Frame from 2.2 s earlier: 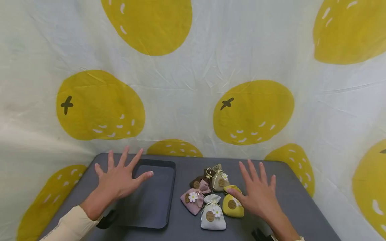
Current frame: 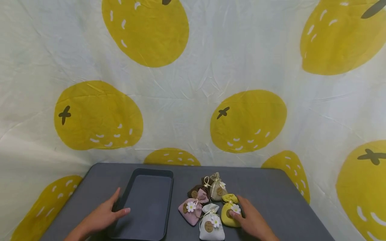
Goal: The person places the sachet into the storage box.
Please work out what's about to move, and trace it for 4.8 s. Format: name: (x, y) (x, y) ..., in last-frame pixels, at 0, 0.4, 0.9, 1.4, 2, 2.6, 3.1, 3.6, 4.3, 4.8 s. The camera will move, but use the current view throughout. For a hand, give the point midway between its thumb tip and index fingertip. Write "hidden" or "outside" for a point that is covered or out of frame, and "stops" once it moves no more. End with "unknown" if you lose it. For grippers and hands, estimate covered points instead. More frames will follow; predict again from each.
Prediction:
yellow sachet: (230, 214) (232, 214) (232, 212) (228, 205) (221, 195) (210, 187) (200, 183) (190, 179) (179, 175) (170, 173)
left hand: (127, 198) (124, 205) stops
right hand: (237, 205) (240, 211) (241, 211) (238, 204) (231, 195) (219, 185) (209, 181) (199, 177) (188, 173) (179, 171)

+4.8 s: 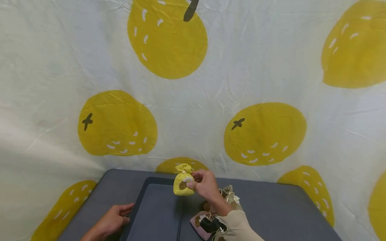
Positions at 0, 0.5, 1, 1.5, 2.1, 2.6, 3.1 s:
yellow sachet: (183, 183) (175, 181) (169, 179) (163, 177) (158, 177) (155, 179) (154, 180)
right hand: (192, 181) (183, 179) (176, 178) (171, 176) (166, 177) (162, 179) (161, 179)

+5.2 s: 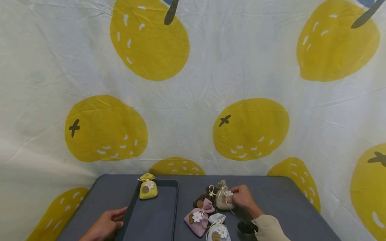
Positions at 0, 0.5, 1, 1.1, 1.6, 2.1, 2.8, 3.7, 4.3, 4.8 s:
beige sachet: (224, 198) (224, 191) (218, 186) (218, 186) (214, 184) (208, 182) (201, 179) (190, 180) (183, 180) (179, 179)
right hand: (232, 198) (232, 191) (227, 186) (226, 185) (222, 183) (217, 181) (208, 179) (197, 179) (191, 179) (187, 178)

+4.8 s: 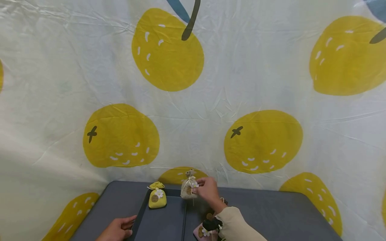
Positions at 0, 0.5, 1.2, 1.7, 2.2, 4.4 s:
beige sachet: (189, 187) (183, 186) (176, 187) (175, 188) (174, 189) (176, 197)
right hand: (197, 188) (191, 187) (184, 187) (182, 188) (182, 190) outside

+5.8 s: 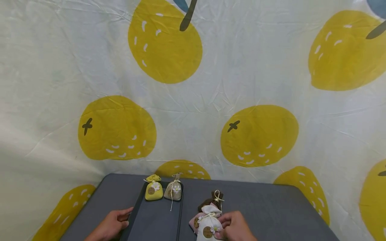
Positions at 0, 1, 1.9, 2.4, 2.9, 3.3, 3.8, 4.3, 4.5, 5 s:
white sachet: (209, 227) (200, 224) (190, 218) (186, 214) (183, 208) (181, 205) (178, 201) (175, 197) (174, 195) (172, 194)
right hand: (220, 233) (209, 228) (198, 221) (193, 216) (191, 211) (188, 206) (185, 204) (183, 199) (182, 197) (180, 196)

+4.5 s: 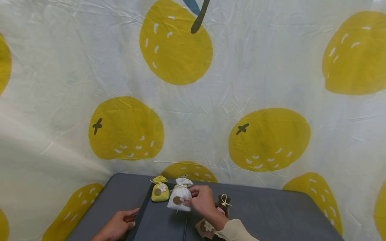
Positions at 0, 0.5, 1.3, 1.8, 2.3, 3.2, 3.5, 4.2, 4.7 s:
pink sachet: (207, 229) (207, 229) (207, 229) (207, 229) (207, 229) (209, 226) (210, 225) (211, 219) (209, 216)
right hand: (188, 200) (186, 198) (188, 198) (213, 203) (227, 227) (218, 230) (219, 227) (220, 221) (217, 216)

